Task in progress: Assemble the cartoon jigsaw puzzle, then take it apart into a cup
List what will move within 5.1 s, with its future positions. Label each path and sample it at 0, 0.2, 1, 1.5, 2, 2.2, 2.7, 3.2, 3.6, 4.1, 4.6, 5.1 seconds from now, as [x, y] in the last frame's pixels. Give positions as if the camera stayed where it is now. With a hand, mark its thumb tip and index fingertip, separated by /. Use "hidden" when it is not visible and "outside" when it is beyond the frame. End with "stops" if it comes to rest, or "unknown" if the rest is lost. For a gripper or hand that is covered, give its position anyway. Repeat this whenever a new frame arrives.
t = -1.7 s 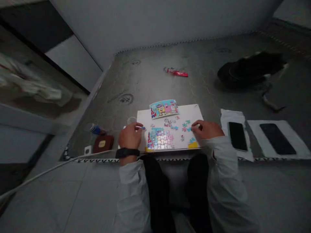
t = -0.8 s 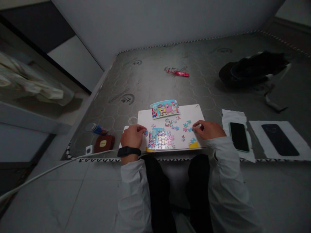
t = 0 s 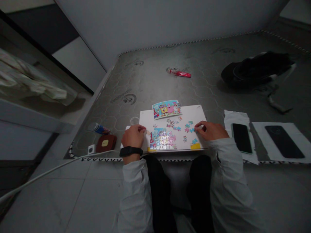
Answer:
light blue puzzle piece: [195, 141] [195, 141] [195, 141] [195, 141] [195, 141] [195, 139] [197, 135] [198, 130] hidden hidden hidden [192, 124]
left hand: [144, 130]/[145, 130] [148, 131]/[146, 132] [141, 130]/[143, 130] [142, 136]/[147, 137] [140, 134]/[145, 134] [140, 132]/[145, 132] [140, 131]/[145, 131] [140, 131]/[145, 131] [143, 131]/[146, 131] [152, 131]/[155, 132] [150, 129]/[154, 131] [150, 128]/[153, 129]
right hand: [196, 129]/[196, 128] [196, 129]/[196, 129] [196, 129]/[196, 128] [196, 128]/[195, 127] [196, 130]/[195, 128] [190, 132]/[191, 129] [186, 139]/[186, 137] [200, 130]/[201, 129] [208, 128]/[208, 128] [208, 127]/[208, 127] [192, 124]/[191, 122] [192, 123]/[193, 122]

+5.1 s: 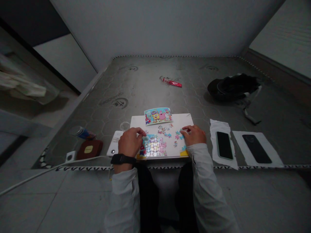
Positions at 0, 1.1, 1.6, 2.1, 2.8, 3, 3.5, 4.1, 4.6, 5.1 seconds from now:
light blue puzzle piece: [183, 131] [150, 136] [146, 137] [147, 137] stops
left hand: [141, 135]/[144, 136] [149, 135]/[149, 136] [142, 133]/[142, 131] [142, 134]/[141, 132] [141, 135]/[140, 133] [142, 134]/[140, 132] [145, 134]/[142, 133] [139, 135]/[138, 136] [137, 137]/[137, 137] [137, 139]/[135, 138]
right hand: [183, 131]/[183, 130] [152, 137]/[151, 136] [148, 145]/[146, 140] [149, 144]/[146, 141] [153, 142]/[151, 137] [154, 141]/[152, 136] [165, 137]/[160, 135] [170, 141]/[170, 142] [169, 142]/[168, 143] [172, 140]/[172, 141]

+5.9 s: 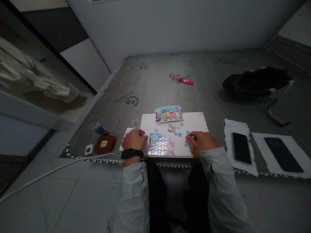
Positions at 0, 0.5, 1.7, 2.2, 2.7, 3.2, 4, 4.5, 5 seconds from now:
pink puzzle piece: hidden [188, 136] [187, 136] [187, 138] [185, 135] [184, 136] [175, 135] [172, 137] [172, 145]
left hand: [146, 137]/[144, 135] [146, 136]/[145, 135] [145, 134]/[145, 133] [145, 133]/[144, 133] [148, 131]/[146, 132] [149, 131]/[148, 132] [175, 135]/[174, 136] [172, 135]/[172, 136] [170, 143]/[168, 144]
right hand: [188, 137]/[187, 138] [192, 136]/[191, 137] [188, 137]/[188, 136] [188, 138]/[189, 137] [187, 137]/[186, 134] [186, 138]/[187, 135] [178, 136]/[179, 137] [174, 137]/[175, 136] [174, 146]/[177, 150]

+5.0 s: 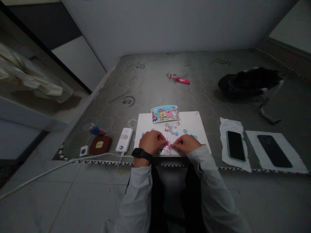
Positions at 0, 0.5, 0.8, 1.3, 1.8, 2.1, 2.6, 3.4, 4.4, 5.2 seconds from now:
pink puzzle piece: [169, 144] [169, 144] [171, 141] [171, 139] [169, 145] stops
left hand: [167, 143]/[165, 143] [166, 142]/[163, 143] [168, 137]/[169, 139] [169, 138]/[169, 141] [165, 144]/[164, 144] [165, 146]/[163, 145] [165, 146]/[163, 145] [165, 146]/[163, 145] [141, 134]/[142, 133] [143, 137]/[142, 135]
right hand: [171, 145]/[174, 149] [172, 144]/[174, 147] [172, 140]/[172, 142] [172, 136]/[172, 138] [171, 144]/[174, 145] [169, 147]/[172, 148] [171, 146]/[173, 145] [189, 138]/[191, 137] [193, 137]/[194, 137] [193, 137]/[193, 137]

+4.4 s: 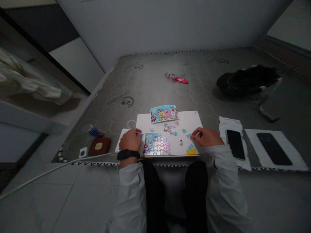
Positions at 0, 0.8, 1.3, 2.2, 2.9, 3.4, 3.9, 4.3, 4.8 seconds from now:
blue and pink puzzle piece: [142, 137] [142, 136] [147, 130] [175, 143] stops
turquoise puzzle piece: [189, 136] [189, 136] [188, 135] [187, 134] [188, 133] [184, 133] [181, 132] [186, 130] [184, 131]
left hand: [140, 134]/[141, 133] [142, 137]/[141, 136] [148, 130]/[147, 131] [175, 143]/[171, 143] [157, 132]/[156, 134] [160, 132]/[163, 129] [164, 132]/[165, 131] [168, 133]/[170, 130] [173, 134]/[172, 132]
right hand: [192, 137]/[193, 136] [192, 136]/[192, 136] [190, 135]/[191, 135] [188, 133]/[189, 134] [187, 133]/[188, 134] [173, 136]/[170, 130] [179, 134]/[177, 131] [183, 131]/[182, 128] [180, 131]/[180, 129]

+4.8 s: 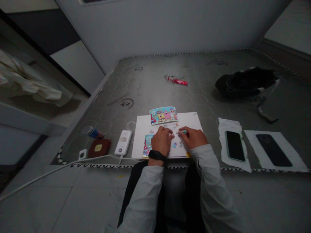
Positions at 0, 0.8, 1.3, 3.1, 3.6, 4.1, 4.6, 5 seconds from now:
right hand: [180, 133]/[179, 130] [173, 134]/[172, 135] [172, 137]/[173, 139] [200, 125]/[200, 128] [199, 126]/[199, 128] [197, 127]/[197, 129] [183, 134]/[184, 134] [176, 145]/[178, 142]

